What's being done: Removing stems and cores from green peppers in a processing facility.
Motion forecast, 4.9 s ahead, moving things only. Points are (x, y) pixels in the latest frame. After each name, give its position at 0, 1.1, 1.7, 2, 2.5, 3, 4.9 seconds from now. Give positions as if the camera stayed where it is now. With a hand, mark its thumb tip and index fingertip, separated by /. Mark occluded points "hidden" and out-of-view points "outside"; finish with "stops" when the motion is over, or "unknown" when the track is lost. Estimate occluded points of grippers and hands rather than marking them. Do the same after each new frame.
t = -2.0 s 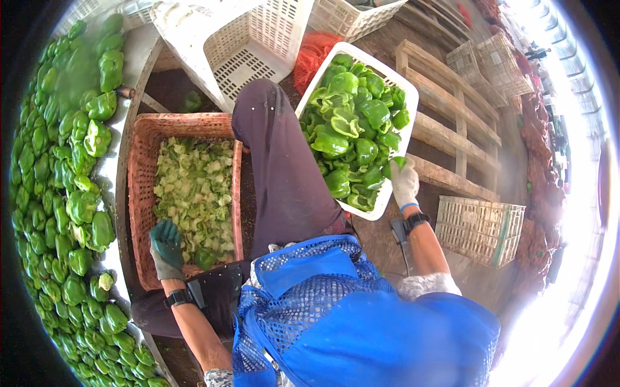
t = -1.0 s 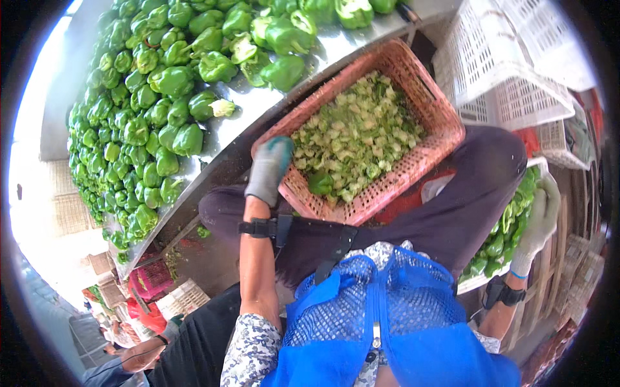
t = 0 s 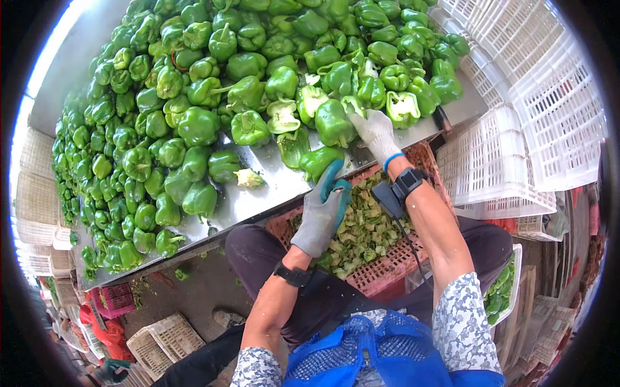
long green pepper half: (353, 106) (391, 143) (348, 212) (353, 229) (356, 220) (359, 218) (410, 224)
left hand: (341, 186)/(337, 163) (352, 135)/(334, 127) (347, 209)/(359, 188) (349, 208)/(368, 202) (336, 197)/(358, 192) (355, 212)/(361, 191) (391, 233)/(391, 202)
right hand: (348, 111)/(361, 120) (400, 143)/(394, 141) (357, 214)/(360, 199) (361, 235)/(359, 222) (401, 203)/(411, 192) (370, 211)/(375, 201) (422, 216)/(412, 202)

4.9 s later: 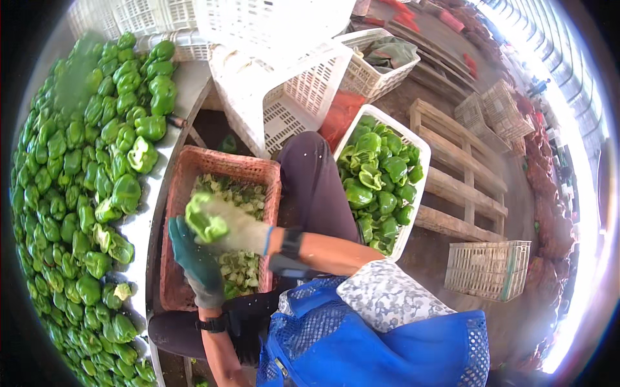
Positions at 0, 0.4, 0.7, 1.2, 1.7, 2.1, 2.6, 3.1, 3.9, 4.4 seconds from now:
long green pepper half: (204, 218) (392, 144) (425, 156) hidden hidden hidden hidden hidden hidden hidden
glossy green pepper: (110, 255) (110, 255) (110, 255) (110, 255) (110, 255) (110, 255) (194, 246) (181, 267) (111, 242) (115, 238)
left hand: (193, 240)/(178, 221) (202, 226)/(205, 212) (211, 231)/(216, 223) (224, 222)/(226, 220) (173, 247)/(179, 240) (160, 261)/(163, 256) (163, 264)/(165, 255) (172, 256)/(188, 239) (144, 256)/(133, 251) (128, 257)/(120, 258)
right hand: (198, 206)/(192, 202) (388, 143)/(400, 129) (428, 139)/(430, 143) (400, 162)/(406, 153) (395, 113)/(390, 110) (209, 217)/(208, 213) (214, 239)/(211, 215) (193, 235)/(190, 245) (123, 236)/(112, 221) (136, 246)/(116, 241)

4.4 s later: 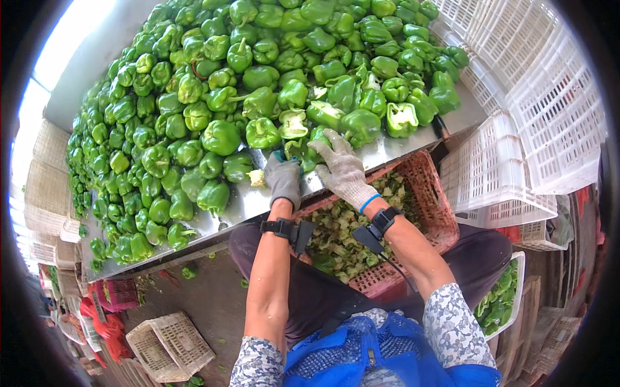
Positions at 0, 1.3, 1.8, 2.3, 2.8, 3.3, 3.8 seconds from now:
small hollow pepper piece: (295, 152) (368, 205) (376, 224) (505, 309) (469, 353) (476, 331) hidden
left hand: (296, 157)/(284, 148) (349, 202)/(342, 189) (323, 192)/(346, 179) (327, 200)/(342, 194) (334, 206)/(342, 202) (341, 212)/(347, 206) (335, 214)/(341, 211)
right hand: (321, 164)/(312, 143) (377, 215)/(383, 202) (383, 228)/(388, 221) (498, 314)/(504, 307) (470, 354)/(478, 351) (470, 332)/(474, 333) (475, 327)/(484, 327)

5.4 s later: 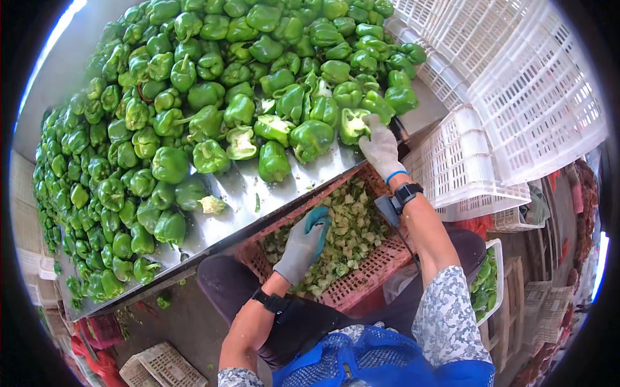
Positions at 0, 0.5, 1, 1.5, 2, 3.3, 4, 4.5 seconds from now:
wide green pepper half: (355, 126) (323, 216) (322, 227) (323, 248) (324, 262) (301, 241) (322, 246) (325, 250)
left hand: (321, 222)/(326, 211) (301, 197)/(317, 182) (333, 232)/(318, 201) (335, 243)/(331, 219) (328, 249)/(330, 229) (276, 221)/(301, 217) (295, 221)/(325, 215) (317, 237)/(330, 226)
right hand: (365, 135)/(367, 119) (338, 220)/(336, 200) (323, 229)/(338, 211) (326, 240)/(328, 215) (328, 254)/(324, 234) (342, 152)/(351, 131) (335, 248)/(335, 235) (324, 245)/(327, 242)

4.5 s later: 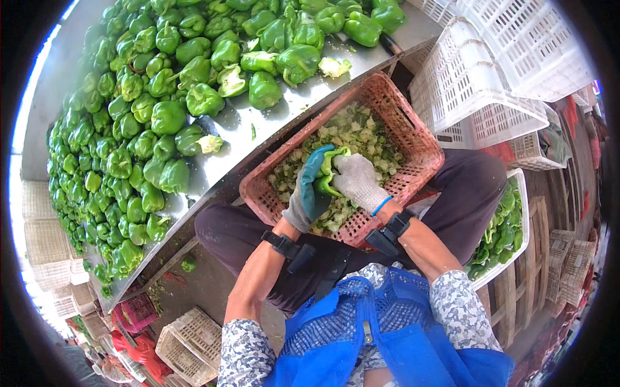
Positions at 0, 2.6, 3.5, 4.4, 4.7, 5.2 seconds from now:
wide green pepper half: (330, 170) (359, 147) (513, 254) (456, 272) hidden hidden
left hand: (320, 157)/(334, 147) (322, 141)/(338, 130) (343, 162)/(349, 159) (329, 168)/(334, 166) (330, 169)/(335, 168) (332, 178)/(337, 174)
right hand: (332, 170)/(336, 167) (381, 121)/(363, 123) (535, 255)/(529, 242) (469, 265)/(471, 265) (462, 263)/(463, 265) (459, 259)/(466, 257)

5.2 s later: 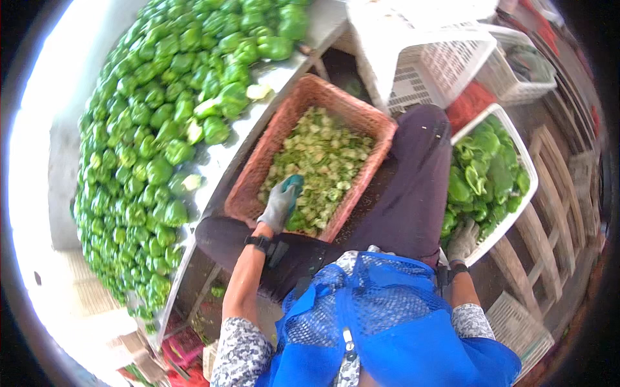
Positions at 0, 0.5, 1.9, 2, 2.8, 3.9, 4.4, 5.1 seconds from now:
pale pepper core: (259, 92) (259, 92) (314, 186) (313, 185) (319, 181) (312, 153) hidden hidden
left hand: (294, 182)/(299, 177) (263, 128)/(263, 124) (290, 168)/(315, 181) (287, 166)/(317, 179) (297, 171)/(313, 178) (262, 168)/(281, 155) (266, 162)/(284, 149) (281, 161)/(291, 153)
right hand: (461, 219)/(469, 214) (478, 215)/(480, 207) (314, 176)/(301, 164) (315, 175)/(304, 164) (314, 177)/(314, 173) (309, 144)/(310, 140) (308, 146)/(307, 143) (346, 103)/(343, 91)

